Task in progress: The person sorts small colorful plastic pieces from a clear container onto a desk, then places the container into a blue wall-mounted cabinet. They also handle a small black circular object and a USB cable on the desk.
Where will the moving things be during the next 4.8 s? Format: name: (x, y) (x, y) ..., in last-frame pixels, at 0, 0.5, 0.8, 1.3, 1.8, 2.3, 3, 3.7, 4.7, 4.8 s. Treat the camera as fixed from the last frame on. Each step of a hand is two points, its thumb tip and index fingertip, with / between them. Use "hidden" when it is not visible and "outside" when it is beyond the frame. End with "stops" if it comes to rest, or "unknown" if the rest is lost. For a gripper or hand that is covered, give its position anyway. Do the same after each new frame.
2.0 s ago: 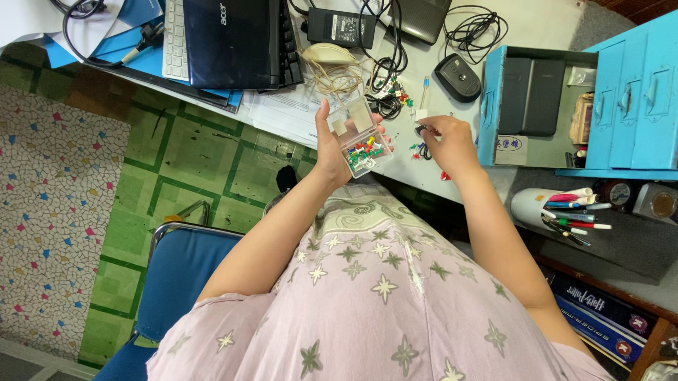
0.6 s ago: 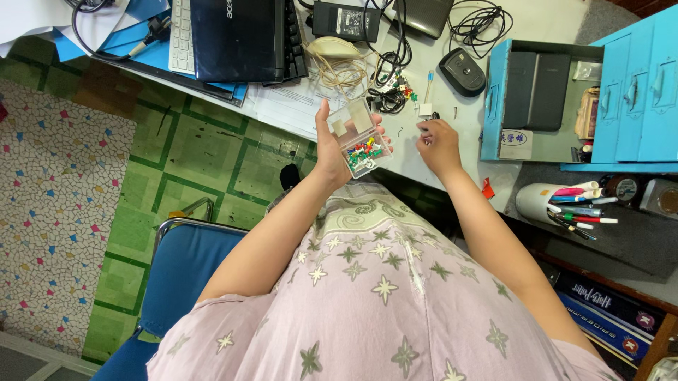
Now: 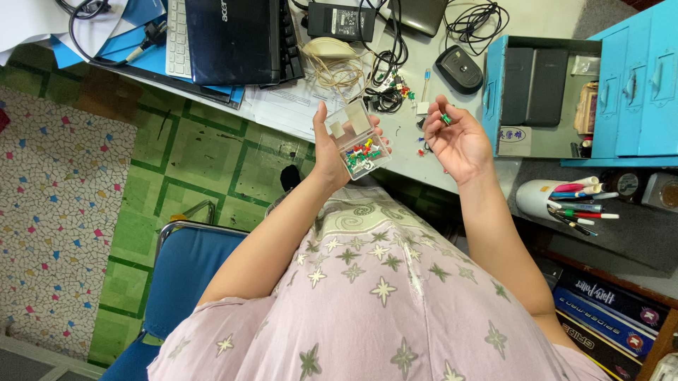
green pushpin: (446, 120) (445, 130) (443, 139) (400, 156) hidden hidden hidden hidden hidden hidden
red pushpin: (421, 152) (421, 152) (421, 152) (421, 152) (421, 152) hidden hidden (429, 133) (409, 131) (404, 134)
right hand: (451, 108)/(441, 100) (526, 86)/(427, 88) (536, 88)/(422, 93) (517, 113)/(394, 94) (453, 108)/(429, 99) (420, 152)/(419, 142) (421, 159)/(418, 152) (439, 129)/(428, 120) (508, 96)/(403, 100) (505, 103)/(403, 100)

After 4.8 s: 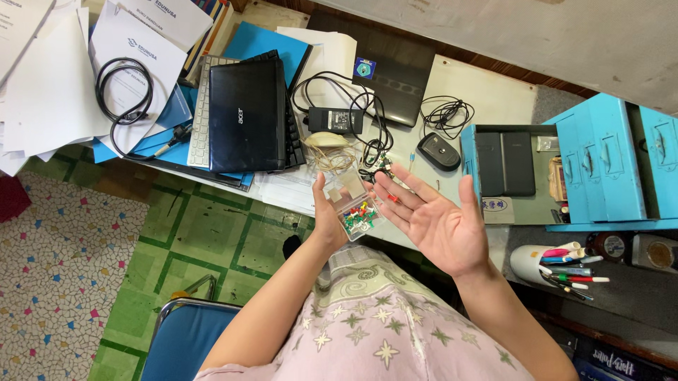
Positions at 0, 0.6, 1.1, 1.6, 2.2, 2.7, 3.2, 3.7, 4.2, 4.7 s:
white pushpin: hidden (410, 218) hidden hidden (411, 192) (426, 195) (401, 197) hidden hidden hidden
right hand: (470, 173)/(391, 169) (438, 179)/(419, 164) (410, 214)/(408, 205) (411, 217)/(408, 213) (425, 185)/(409, 185) (482, 165)/(405, 164) (481, 168)/(393, 159) (449, 161)/(413, 155) (410, 206)/(406, 197) (406, 208)/(404, 203)

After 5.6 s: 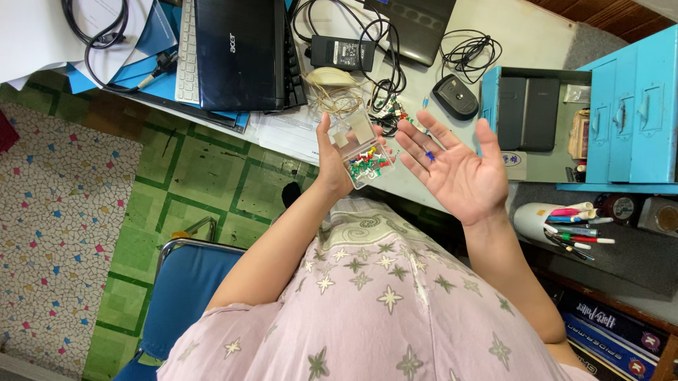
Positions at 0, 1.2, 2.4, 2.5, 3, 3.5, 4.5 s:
light blue pushpin: hidden hidden hidden hidden (434, 119) (422, 140) hidden
right hand: (484, 119)/(419, 115) (497, 99)/(440, 79) (430, 138)/(426, 129) (430, 136)/(430, 126) (442, 114)/(432, 103) (512, 106)/(414, 106) (509, 120)/(399, 113)

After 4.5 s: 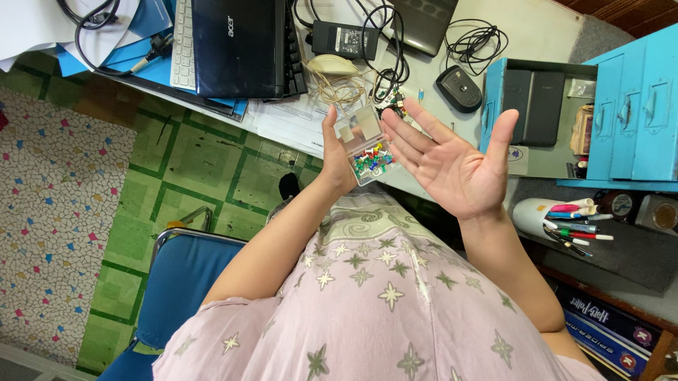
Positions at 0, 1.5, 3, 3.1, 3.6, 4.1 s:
red pushpin: hidden hidden (444, 131) (438, 140) (398, 156) (395, 154)
left hand: (325, 108)/(383, 122) (314, 116)/(371, 132) (333, 108)/(389, 125) stops
right hand: (516, 114)/(404, 105) (414, 133)/(412, 126) (455, 132)/(446, 129) (450, 138)/(441, 133) (408, 157)/(404, 148) (402, 158)/(401, 149)

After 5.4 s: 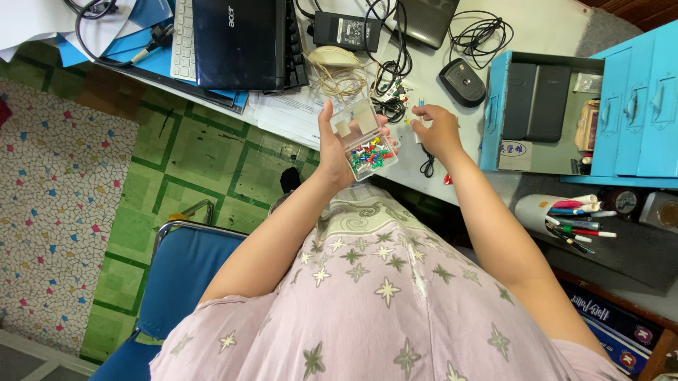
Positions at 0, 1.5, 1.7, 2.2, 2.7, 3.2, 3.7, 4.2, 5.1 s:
yellow pushpin: (407, 121) (404, 154) hidden hidden hidden hidden hidden hidden hidden
green pushpin: hidden (425, 128) hidden hidden hidden hidden (430, 111) (424, 147) hidden
right hand: (413, 124)/(415, 112) (397, 162)/(408, 145) (402, 154)/(414, 138) (419, 121)/(424, 111) (416, 131)/(416, 123) (417, 129)/(414, 123) (441, 115)/(439, 108) (431, 156)/(438, 141) (424, 120)/(424, 113)

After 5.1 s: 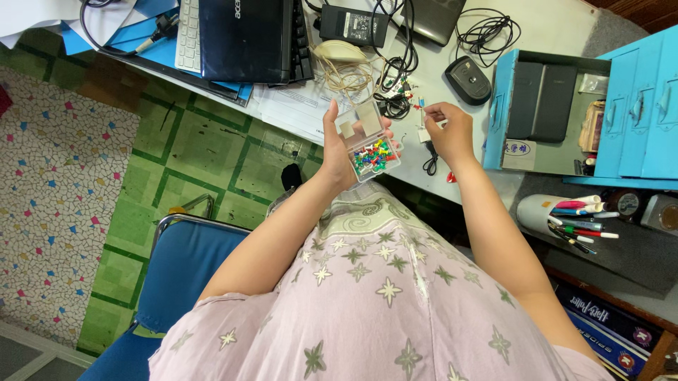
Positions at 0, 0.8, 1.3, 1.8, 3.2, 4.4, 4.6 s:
white pushpin: hidden hidden (436, 117) (410, 159) hidden hidden hidden
left hand: (329, 103)/(385, 122) (322, 104)/(380, 122) (328, 103)/(386, 121) (335, 101)/(394, 121) (323, 104)/(381, 122) (345, 102)/(399, 125) (340, 102)/(397, 126)
right hand: (426, 119)/(427, 112) (424, 124)/(425, 121) (437, 122)/(440, 114) (411, 164)/(415, 151) (421, 110)/(425, 109) (439, 127)/(442, 116) (448, 85)/(450, 77)

